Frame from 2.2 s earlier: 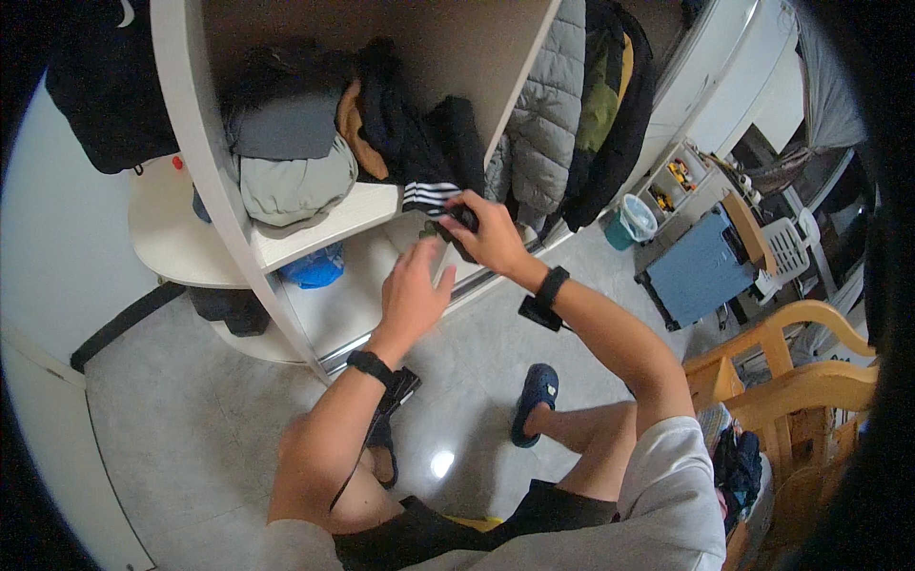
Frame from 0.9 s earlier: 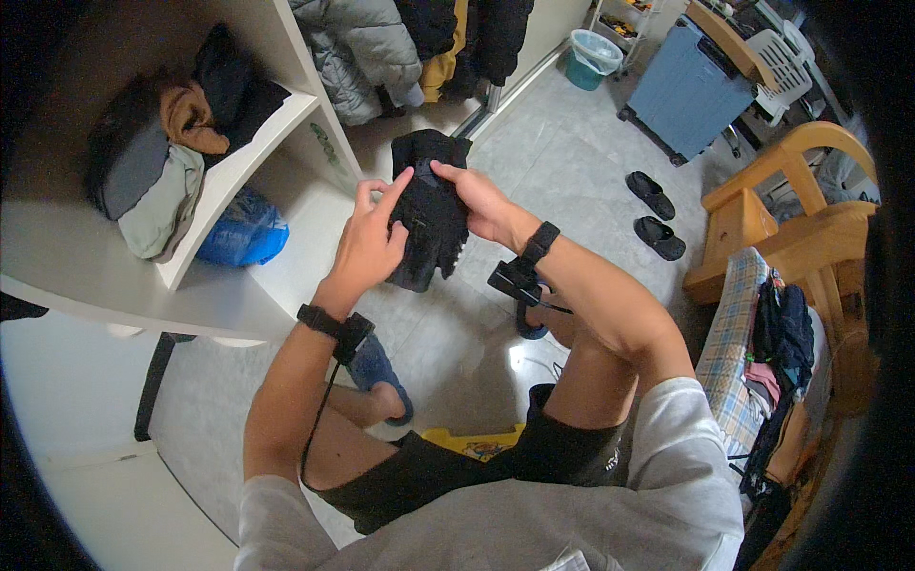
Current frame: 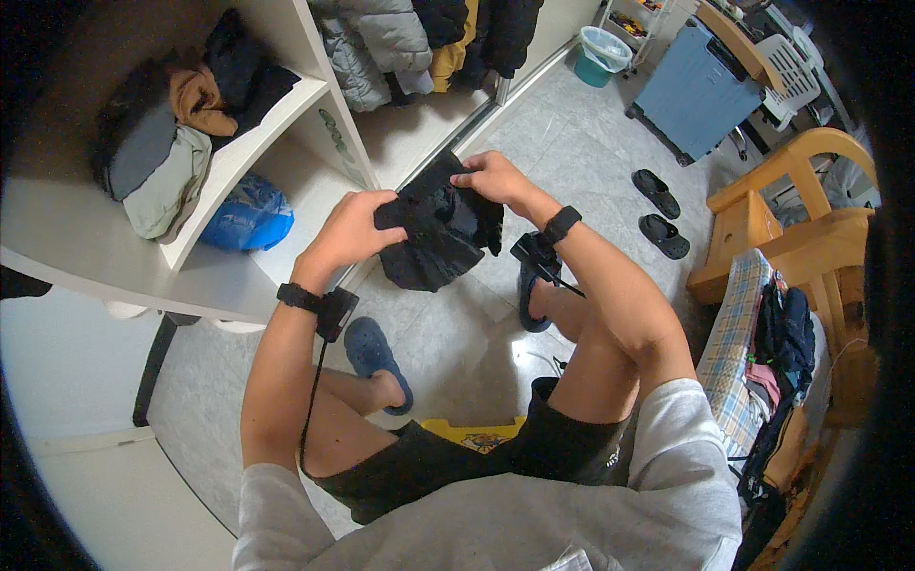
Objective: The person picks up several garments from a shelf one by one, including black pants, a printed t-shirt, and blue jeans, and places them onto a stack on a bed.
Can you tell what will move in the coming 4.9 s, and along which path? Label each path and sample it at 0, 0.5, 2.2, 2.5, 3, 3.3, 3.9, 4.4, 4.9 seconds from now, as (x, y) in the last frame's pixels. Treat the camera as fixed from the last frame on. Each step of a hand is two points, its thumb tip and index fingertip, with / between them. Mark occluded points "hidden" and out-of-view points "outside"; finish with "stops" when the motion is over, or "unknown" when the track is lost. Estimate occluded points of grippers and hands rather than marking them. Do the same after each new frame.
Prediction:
black shorts with white stripes: (437, 224) (419, 244) (418, 211) (421, 218) (421, 218) (429, 247) (444, 260) (422, 229) (420, 219)
left hand: (396, 228)/(395, 205) (408, 200)/(400, 189) (394, 170)/(396, 158) (389, 203)/(373, 167) (381, 206)/(376, 193) (390, 234)/(390, 211) (427, 210)/(440, 212) (365, 160)/(395, 163) (373, 166)/(399, 171)
right hand: (454, 182)/(454, 171) (424, 196)/(428, 189) (449, 179)/(437, 167) (464, 171)/(465, 154) (458, 190)/(459, 174) (437, 206)/(438, 190) (458, 169)/(464, 173) (500, 154)/(451, 188) (470, 170)/(461, 162)

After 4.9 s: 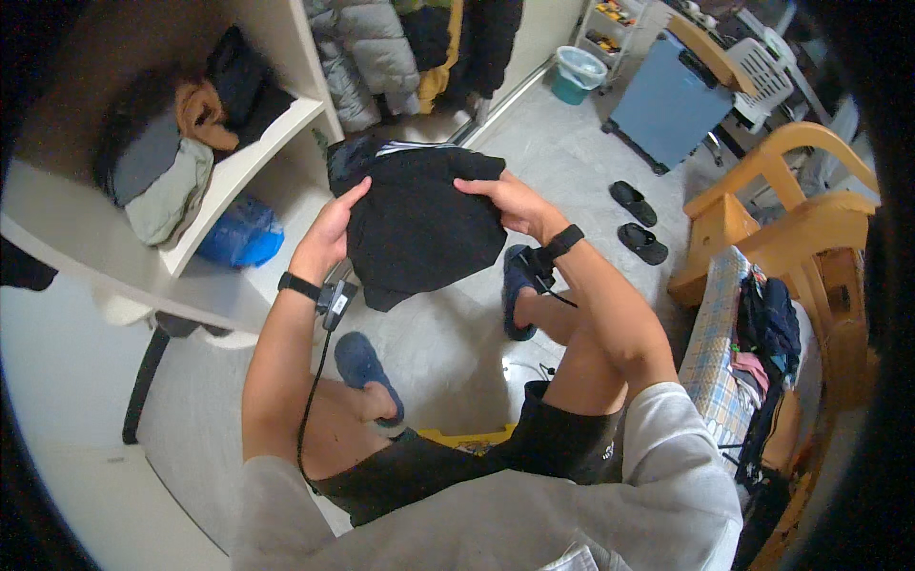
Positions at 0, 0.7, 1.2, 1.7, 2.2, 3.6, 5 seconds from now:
black shorts with white stripes: (420, 221) (722, 253) (776, 307) (780, 297) stops
black garment with red tag: (236, 71) (236, 71) (236, 71) (236, 71) (236, 71) (395, 145) (424, 204)
left hand: (371, 179)/(394, 185) (393, 186)/(407, 206) (388, 213)/(393, 222) (418, 244)/(425, 221) (372, 270)/(366, 255) (356, 208)/(342, 168) (394, 234)/(394, 225)
right hand: (460, 182)/(451, 176) (753, 242)/(741, 238) (794, 339)/(789, 348) (674, 204)/(670, 195) (233, 125)/(248, 100) (399, 70)/(398, 71) (448, 150)/(444, 160)

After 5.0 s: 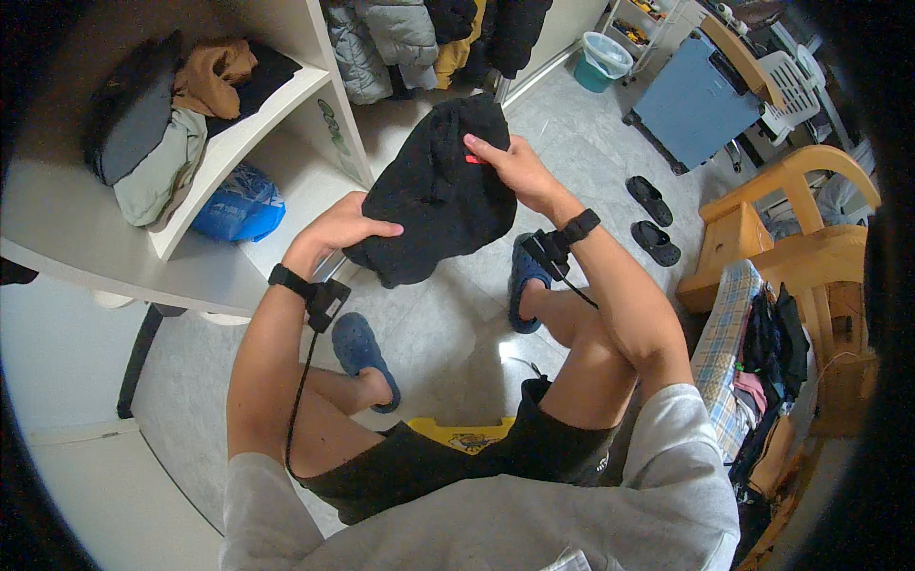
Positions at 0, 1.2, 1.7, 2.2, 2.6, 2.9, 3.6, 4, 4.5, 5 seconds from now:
black garment with red tag: (436, 190) (428, 215) (440, 194) (428, 247) (431, 227) (420, 217) (446, 239) (438, 254) (544, 185) (768, 327)
left hand: (401, 227)/(402, 215) (364, 175)/(383, 205) (400, 200)/(401, 179) (451, 257)/(442, 225) (419, 209)/(424, 207) (391, 187)/(404, 190) (438, 247)/(444, 198) (409, 266)/(423, 206) (416, 176)/(418, 156) (452, 241)/(462, 225)
right hand: (469, 138)/(462, 147) (461, 157)/(457, 173) (483, 153)/(488, 157) (433, 196)/(430, 213) (450, 181)/(432, 193) (458, 168)/(439, 184) (427, 187)/(432, 196) (443, 255)/(432, 234) (564, 180)/(563, 148) (783, 316)/(793, 297)

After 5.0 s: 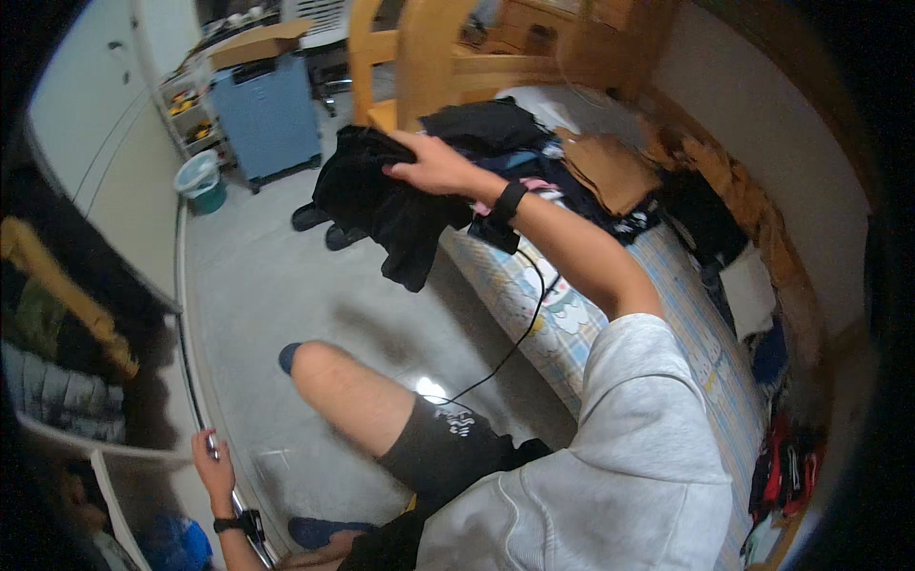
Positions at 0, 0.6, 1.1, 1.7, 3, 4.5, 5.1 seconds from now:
black garment with red tag: (383, 200) (617, 190) stops
brown knit garment: hidden hidden hidden hidden (163, 486) (196, 464) (223, 457)
left hand: (222, 445)/(214, 431) (253, 465)/(248, 454) (279, 463)/(268, 454) (244, 484)/(237, 480) (163, 496)/(129, 510) (172, 479)/(164, 482) (221, 444)/(190, 435)
right hand: (389, 170)/(385, 143) (646, 152)/(655, 148) (461, 260)/(450, 250) (119, 499)/(112, 495) (161, 434)/(161, 444) (187, 416)/(189, 414) (179, 426)/(181, 428)

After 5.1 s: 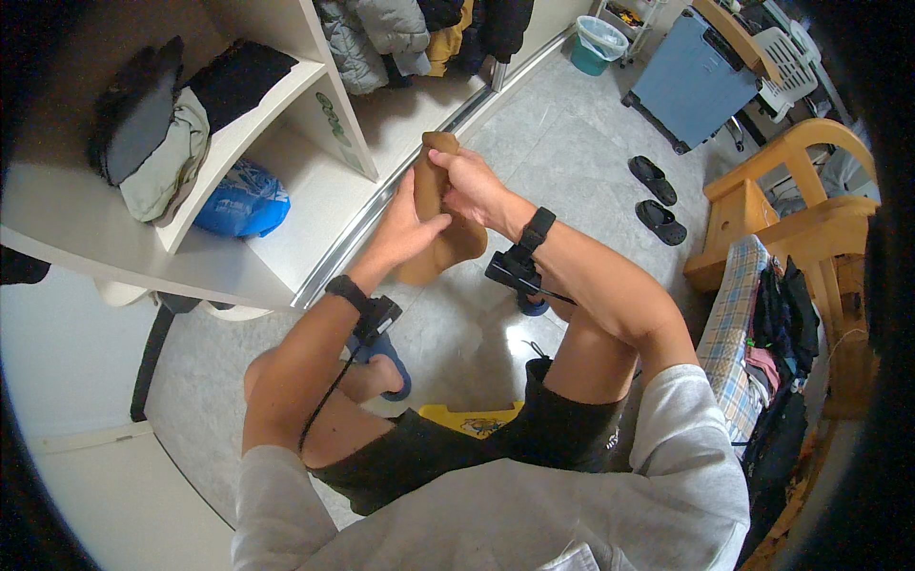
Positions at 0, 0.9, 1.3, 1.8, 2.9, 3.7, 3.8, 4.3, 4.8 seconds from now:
brown knit garment: (440, 221) (405, 212) (411, 203) (399, 209) (388, 200) (492, 162) (588, 151) (843, 291) (804, 421)
left hand: (445, 209)/(422, 166) (367, 181)/(380, 178) (359, 172)/(377, 172) (370, 177)/(386, 176) (370, 166)/(384, 163) (386, 177)/(387, 164) (371, 173)/(369, 167) (388, 190)/(384, 195) (415, 221)/(411, 219)
right hand: (431, 150)/(423, 151) (442, 209)/(438, 212) (473, 160)/(459, 162) (442, 191)/(438, 187) (431, 201)/(444, 200) (524, 131)/(508, 125) (610, 132)/(596, 121) (865, 307)/(861, 294) (788, 460)/(783, 471)

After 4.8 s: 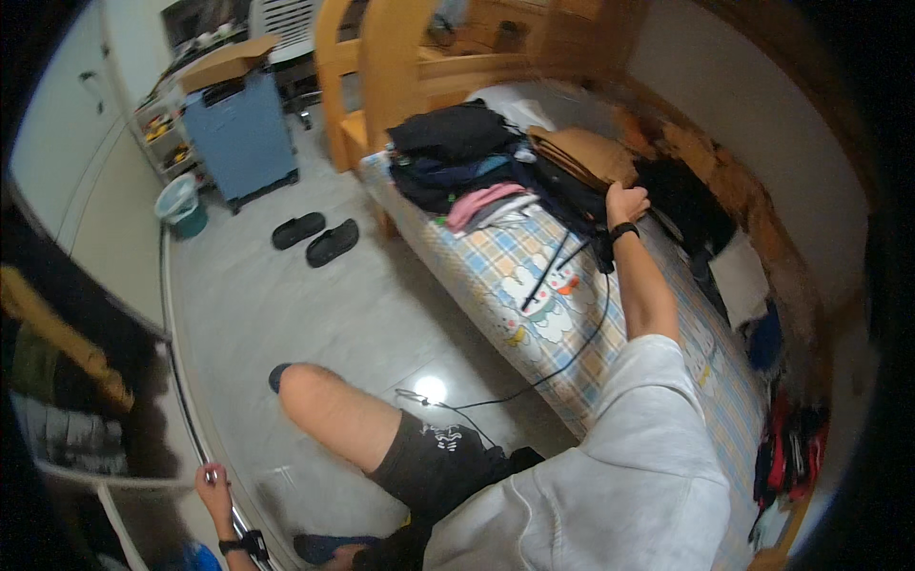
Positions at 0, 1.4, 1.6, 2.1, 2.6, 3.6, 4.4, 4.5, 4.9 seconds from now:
brown knit garment: (586, 156) hidden hidden hidden hidden (635, 165) hidden hidden hidden
gray shorts: hidden hidden hidden hidden (145, 525) (527, 109) (427, 196) stops
left hand: (219, 465)/(217, 465) (207, 514)/(205, 513) (206, 510)/(201, 505) (151, 530)/(147, 516) (161, 501)/(149, 485) (203, 437)/(200, 423) (203, 489)/(205, 484) (197, 500)/(199, 494) (198, 519)/(196, 515)

